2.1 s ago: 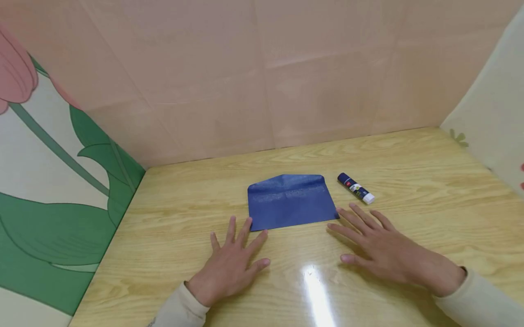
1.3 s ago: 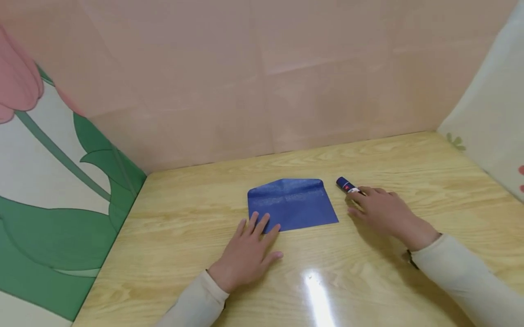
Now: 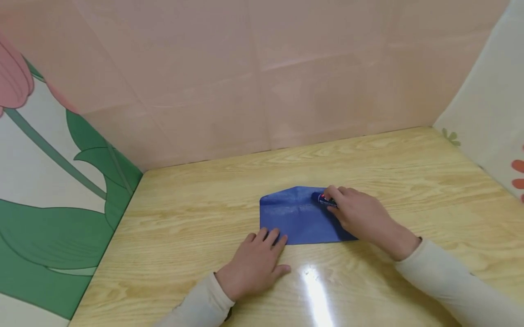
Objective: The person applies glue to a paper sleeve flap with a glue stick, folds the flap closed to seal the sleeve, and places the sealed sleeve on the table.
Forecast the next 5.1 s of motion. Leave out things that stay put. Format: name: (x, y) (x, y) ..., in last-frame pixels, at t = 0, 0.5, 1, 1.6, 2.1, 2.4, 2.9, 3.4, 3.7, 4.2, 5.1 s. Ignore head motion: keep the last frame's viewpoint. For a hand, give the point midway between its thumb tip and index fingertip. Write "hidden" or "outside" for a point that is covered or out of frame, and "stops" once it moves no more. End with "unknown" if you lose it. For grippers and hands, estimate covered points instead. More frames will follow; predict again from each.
blue and white glue stick: (330, 201) (304, 205) (294, 206) (289, 214) (293, 216) (294, 216) (297, 216) (298, 214) (298, 213) (300, 212) (299, 208)
dark blue glue stick cap: (316, 197) (292, 201) (279, 205) (271, 215) (278, 219) (280, 219) (279, 219) (279, 219) (278, 218) (275, 219) (246, 230)
left hand: (298, 251) (299, 253) (288, 226) (283, 216) (289, 223) (290, 223) (292, 224) (293, 220) (292, 219) (286, 220) (268, 232)
right hand: (336, 204) (311, 208) (299, 210) (294, 215) (299, 216) (301, 216) (304, 216) (305, 215) (305, 214) (306, 213) (307, 209)

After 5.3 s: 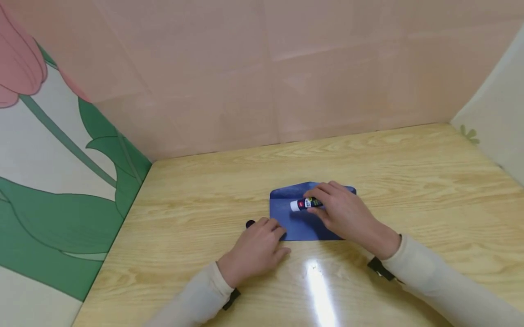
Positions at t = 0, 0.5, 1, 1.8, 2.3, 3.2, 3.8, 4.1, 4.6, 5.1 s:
blue and white glue stick: (309, 203) (307, 208) (308, 211) (311, 207) (314, 208) (314, 207) (314, 208) (314, 207) (315, 214) (315, 215)
left hand: (295, 236) (308, 212) (310, 215) (313, 211) (315, 212) (317, 211) (316, 212) (316, 211) (317, 216) (316, 217)
right hand: (316, 205) (313, 209) (315, 212) (337, 207) (338, 210) (337, 206) (342, 207) (341, 207) (342, 218) (336, 216)

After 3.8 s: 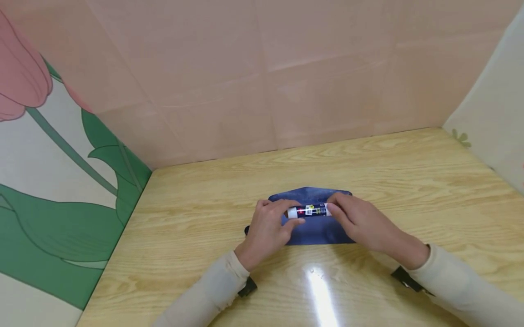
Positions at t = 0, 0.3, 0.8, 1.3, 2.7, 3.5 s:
right hand: (338, 209) (336, 209) (338, 221) (332, 218) (338, 220) (338, 214)

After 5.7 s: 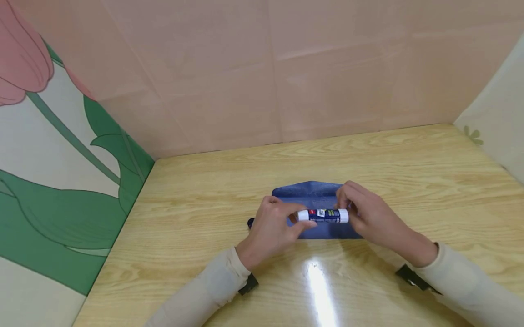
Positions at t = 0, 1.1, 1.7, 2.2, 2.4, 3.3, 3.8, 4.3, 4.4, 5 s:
blue and white glue stick: (323, 215) (319, 212) (315, 209) (319, 214) (314, 209) (316, 211) (317, 211) (315, 203) (315, 204) (318, 211)

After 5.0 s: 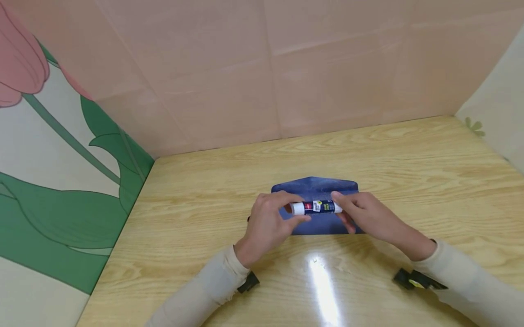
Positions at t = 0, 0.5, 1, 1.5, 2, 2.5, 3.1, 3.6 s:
blue and white glue stick: (317, 207) (311, 199) (316, 204) (313, 199) (314, 203) (313, 203) (317, 187) (296, 180)
left hand: (318, 211) (313, 204) (317, 210) (313, 205) (315, 209) (314, 208) (308, 203) (296, 224)
right hand: (348, 210) (337, 200) (349, 207) (338, 198) (343, 204) (339, 201) (324, 189) (304, 184)

